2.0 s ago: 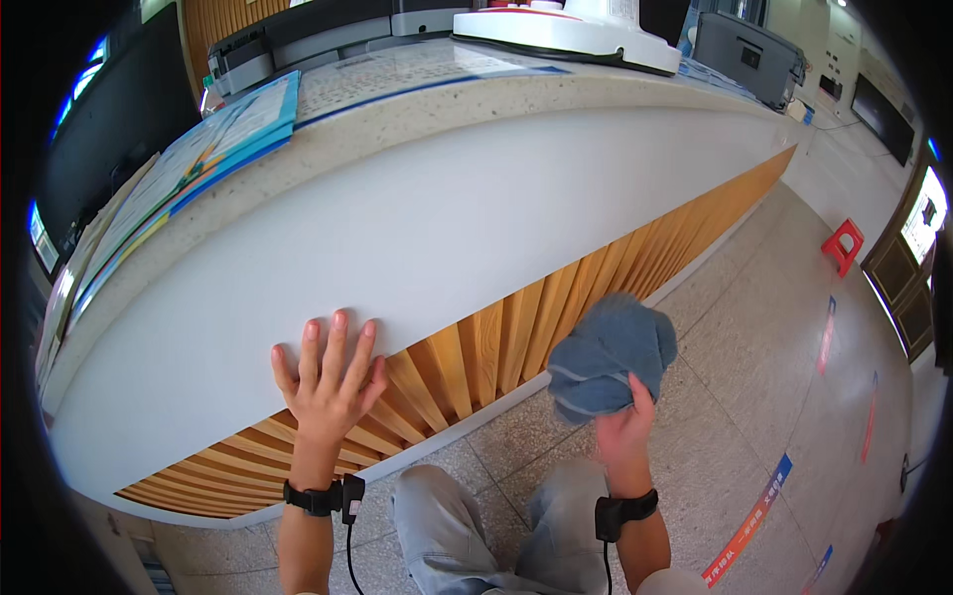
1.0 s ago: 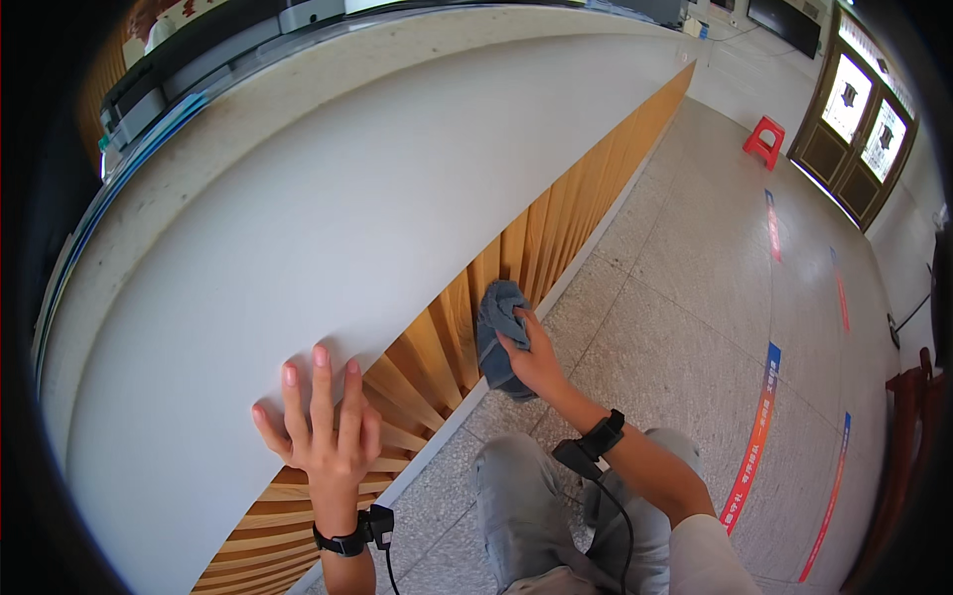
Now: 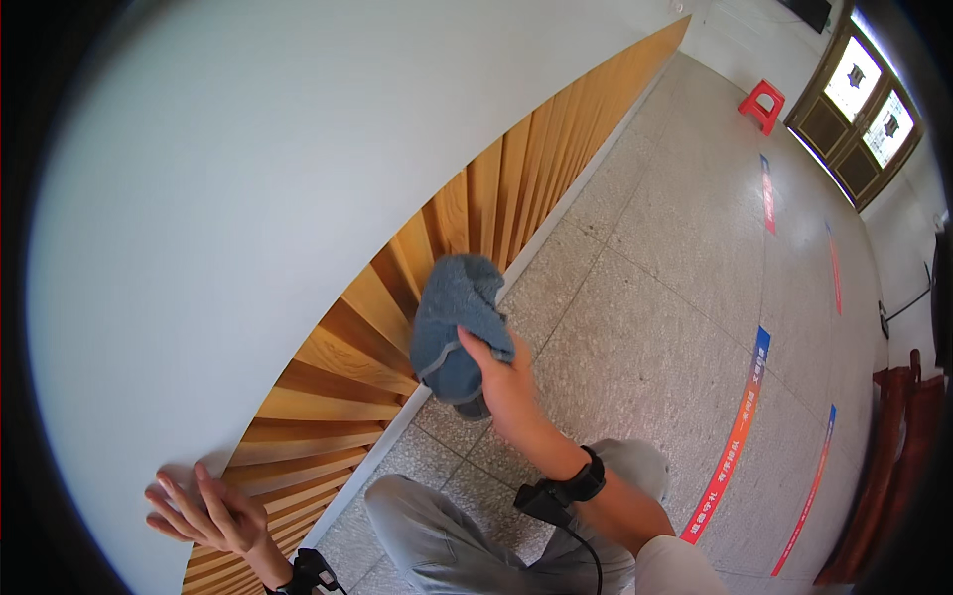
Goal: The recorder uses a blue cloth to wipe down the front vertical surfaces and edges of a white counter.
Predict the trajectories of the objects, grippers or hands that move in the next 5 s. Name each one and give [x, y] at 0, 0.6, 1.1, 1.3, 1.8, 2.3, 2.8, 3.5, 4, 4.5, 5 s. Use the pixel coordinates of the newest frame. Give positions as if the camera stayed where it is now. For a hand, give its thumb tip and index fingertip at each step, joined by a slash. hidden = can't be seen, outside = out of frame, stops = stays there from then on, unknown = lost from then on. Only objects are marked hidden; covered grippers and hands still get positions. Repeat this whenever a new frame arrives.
blue cloth: [457, 330] [432, 338] [419, 305] [427, 328] [440, 337] [432, 337] [440, 348] [445, 342] [441, 350] [448, 365] [426, 349]
left hand: [200, 485]/[185, 464] [204, 490]/[192, 464] [208, 489]/[199, 461] [205, 495]/[198, 467] [208, 490]/[196, 462] [222, 497]/[198, 481] [219, 487]/[197, 483] [219, 489]/[196, 483] [220, 486]/[199, 479] [216, 487]/[195, 483] [215, 485]/[197, 474]
right hand: [462, 331]/[462, 310] [425, 337]/[429, 319] [416, 312]/[423, 285] [425, 324]/[431, 316] [441, 331]/[441, 322] [426, 334]/[441, 307] [440, 346]/[444, 327] [440, 344]/[449, 314] [441, 351]/[442, 318] [446, 368]/[445, 348] [421, 336]/[423, 313]

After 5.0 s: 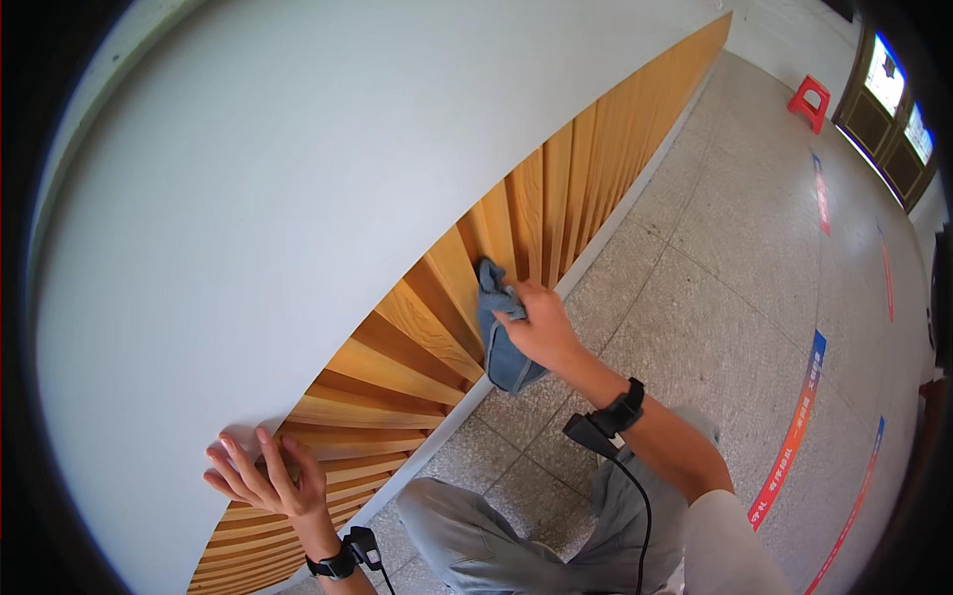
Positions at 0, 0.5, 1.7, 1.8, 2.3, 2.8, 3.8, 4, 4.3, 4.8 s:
blue cloth: [503, 327] [516, 330] [521, 363] [519, 360] [526, 348] [477, 347] [497, 376] [506, 384] [465, 335] [489, 366]
left hand: [271, 443]/[254, 426] [278, 447]/[259, 429] [273, 446]/[254, 430] [272, 442]/[255, 427] [280, 438]/[270, 421] [311, 484]/[291, 464] [316, 459]/[272, 462] [315, 462]/[273, 462] [322, 461]/[280, 460] [324, 457]/[283, 457]
right hand: [499, 314]/[501, 292] [525, 323]/[518, 295] [520, 353]/[514, 336] [519, 348]/[514, 328] [528, 342]/[529, 319] [488, 355]/[485, 323] [502, 383]/[496, 370] [503, 376]/[496, 363] [466, 331]/[467, 287] [486, 356]/[487, 338]

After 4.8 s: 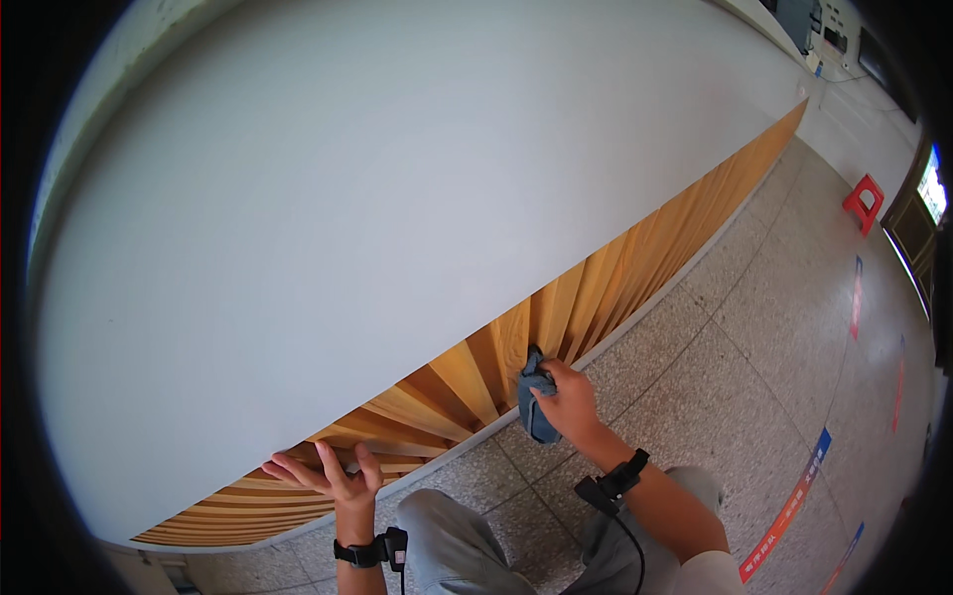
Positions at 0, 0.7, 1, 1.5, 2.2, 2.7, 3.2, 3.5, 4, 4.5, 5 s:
blue cloth: [536, 396] [536, 397] [534, 398] [538, 398] [521, 411] [506, 420] [489, 406] [513, 424] [503, 434] [514, 427] [545, 458]
right hand: [535, 385]/[541, 368] [533, 394]/[538, 373] [531, 394]/[535, 372] [533, 392]/[537, 371] [532, 413]/[533, 388] [508, 410]/[508, 387] [497, 387]/[499, 358] [515, 413]/[509, 392] [498, 408]/[507, 398] [510, 404]/[504, 382] [559, 439]/[544, 420]

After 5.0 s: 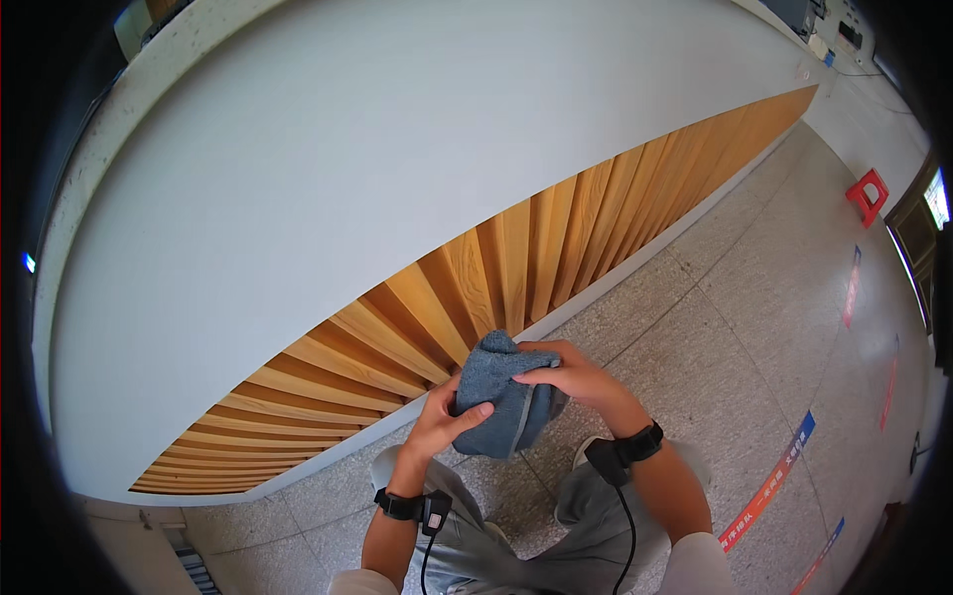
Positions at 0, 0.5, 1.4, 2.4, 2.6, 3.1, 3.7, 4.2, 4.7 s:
blue cloth: [503, 394] [495, 379] [500, 370] [517, 374] [518, 377] [525, 378] [505, 398] [505, 404] [508, 407]
left hand: [491, 406]/[486, 371] [480, 377]/[468, 353] [462, 374]/[500, 366] [493, 379]/[527, 374] [497, 385]/[530, 383] [522, 418]/[517, 402] [477, 400]/[489, 390] [464, 390]/[490, 386] [476, 391]/[498, 386]
right hand: [515, 375]/[505, 358] [511, 369]/[511, 355] [493, 397]/[510, 368] [520, 396]/[535, 384] [518, 392]/[537, 387] [548, 364]/[559, 367] [514, 396]/[508, 375] [520, 423]/[518, 407] [522, 436]/[507, 425]

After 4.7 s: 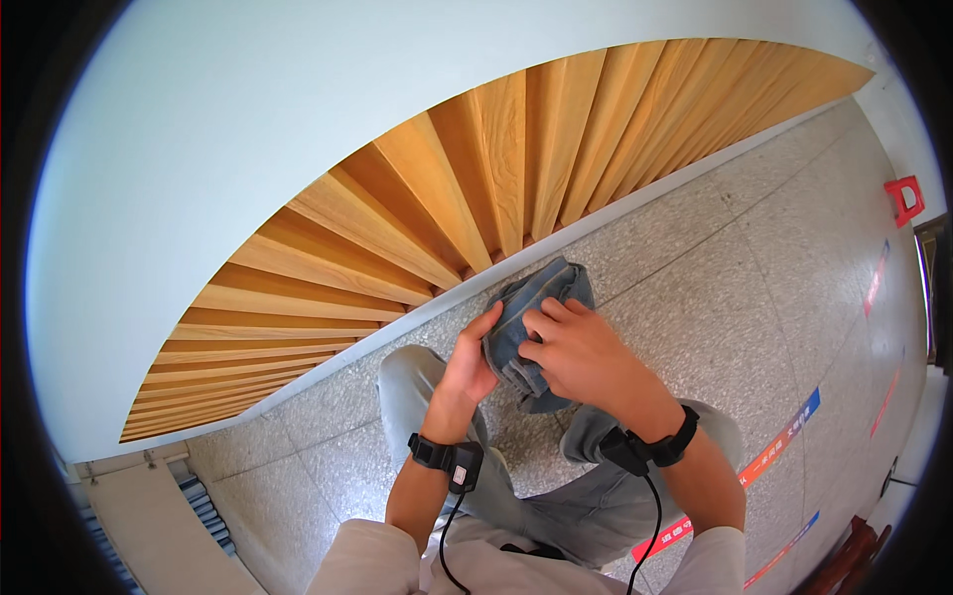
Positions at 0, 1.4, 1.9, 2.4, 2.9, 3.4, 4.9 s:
blue cloth: [533, 327] [737, 194] [580, 0] [711, 31] [834, 43] [655, 15] [333, 342]
right hand: [548, 366]/[532, 351] [775, 238]/[748, 196] [544, 116]/outside [704, 64]/[720, 32] [842, 33]/[837, 36] [515, 34]/outside [356, 355]/[353, 347]

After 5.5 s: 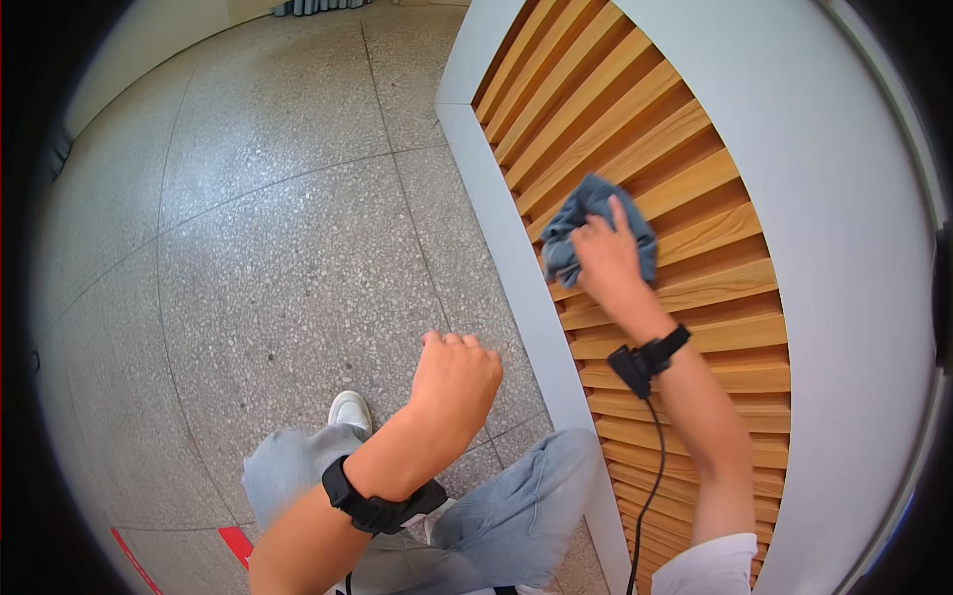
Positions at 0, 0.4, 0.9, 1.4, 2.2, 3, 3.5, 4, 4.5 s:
blue cloth: [596, 232] [539, 273] [564, 287] [607, 264] [548, 305] [543, 358] [553, 377] [667, 418] [651, 413]
left hand: [487, 386]/[474, 371] [451, 383]/[433, 368] [476, 399]/[464, 376] [511, 421]/[509, 404] [522, 459]/[521, 441] [502, 447]/[500, 426] [512, 431]/[512, 413] [539, 370]/[538, 350] [584, 341]/[581, 323]
right hand: [584, 256]/[582, 246] [528, 295]/[527, 286] [549, 307]/[550, 296] [589, 288]/[594, 267] [541, 324]/[539, 312] [537, 383]/[537, 370] [554, 395]/[552, 385] [657, 442]/[684, 426] [648, 429]/[661, 416]

